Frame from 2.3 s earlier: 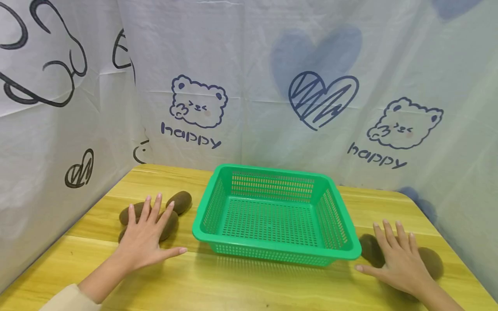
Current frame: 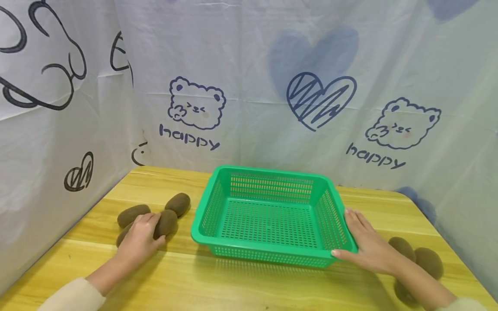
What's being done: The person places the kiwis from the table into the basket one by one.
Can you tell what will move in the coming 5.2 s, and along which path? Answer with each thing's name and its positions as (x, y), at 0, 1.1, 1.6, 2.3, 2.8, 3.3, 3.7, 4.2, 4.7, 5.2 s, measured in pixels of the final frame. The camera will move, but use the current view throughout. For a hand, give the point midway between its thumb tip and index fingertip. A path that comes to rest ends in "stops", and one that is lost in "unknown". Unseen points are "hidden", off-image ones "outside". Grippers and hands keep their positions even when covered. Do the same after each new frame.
brown kiwi: (166, 224) (177, 199) (201, 195) (234, 207) (246, 227) (244, 229) stops
left hand: (165, 223) (176, 199) (200, 195) (232, 205) (243, 222) (237, 226) (239, 208) (216, 185) (194, 189) (185, 193)

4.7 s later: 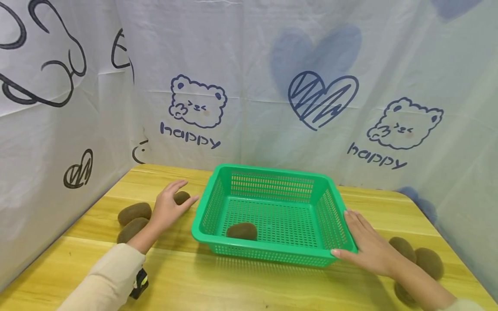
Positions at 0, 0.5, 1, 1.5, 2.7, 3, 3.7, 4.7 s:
brown kiwi: (181, 200) (181, 200) (179, 201) (177, 199) (184, 185) (187, 181) (213, 179) (244, 204)
left hand: (195, 187) (186, 192) (181, 198) (179, 197) (185, 183) (188, 179) (214, 178) (243, 202)

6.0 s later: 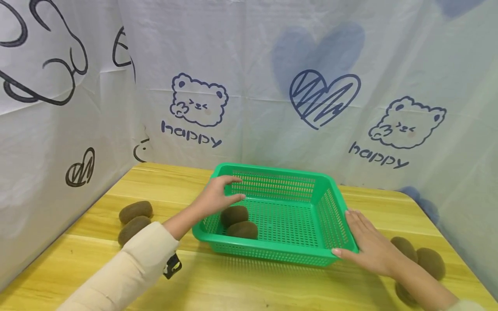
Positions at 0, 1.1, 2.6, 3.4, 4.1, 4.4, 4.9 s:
brown kiwi: (134, 230) (134, 230) (136, 231) (142, 230) (156, 219) (162, 213) (175, 204)
left hand: (242, 187) (192, 199) (140, 225) (146, 225) (160, 216) (164, 211) (177, 203)

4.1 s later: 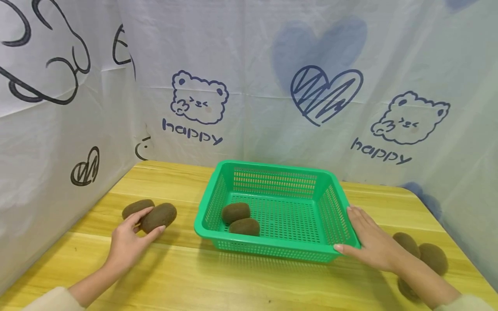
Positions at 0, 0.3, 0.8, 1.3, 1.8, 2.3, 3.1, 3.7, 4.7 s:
brown kiwi: (158, 218) (164, 211) (177, 202) (202, 202) (223, 200) (246, 202) (280, 217) (284, 232) (278, 232)
left hand: (162, 214) (166, 209) (179, 201) (202, 200) (223, 198) (245, 199) (279, 214) (283, 227) (275, 203)

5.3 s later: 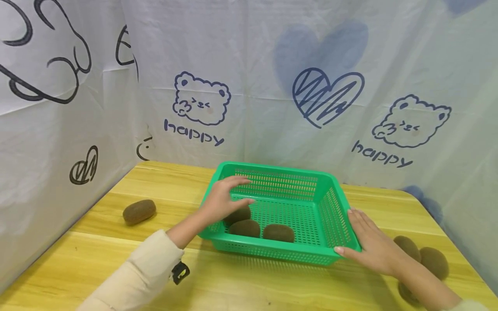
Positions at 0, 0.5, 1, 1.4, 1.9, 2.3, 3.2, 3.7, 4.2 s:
brown kiwi: (139, 213) (139, 213) (139, 213) (139, 213) (139, 213) (139, 213) (139, 210) (139, 209) (146, 200)
left hand: (251, 190) (220, 182) (194, 185) (175, 189) (158, 192) (152, 200) (145, 207) (145, 206) (151, 198)

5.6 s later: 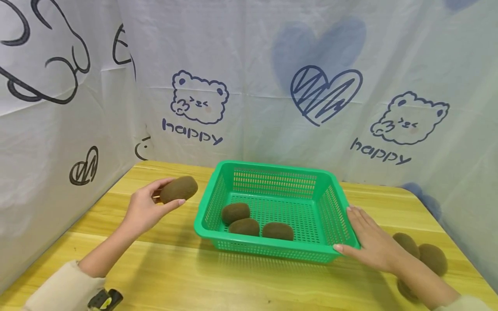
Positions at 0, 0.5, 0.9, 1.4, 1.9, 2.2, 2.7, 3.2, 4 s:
brown kiwi: (178, 190) (210, 192) (233, 195) (254, 198) (269, 199) (272, 207) (274, 216) stops
left hand: (182, 187) (211, 189) (234, 192) (254, 194) (266, 196) (267, 204) (267, 213) (268, 192) (226, 201)

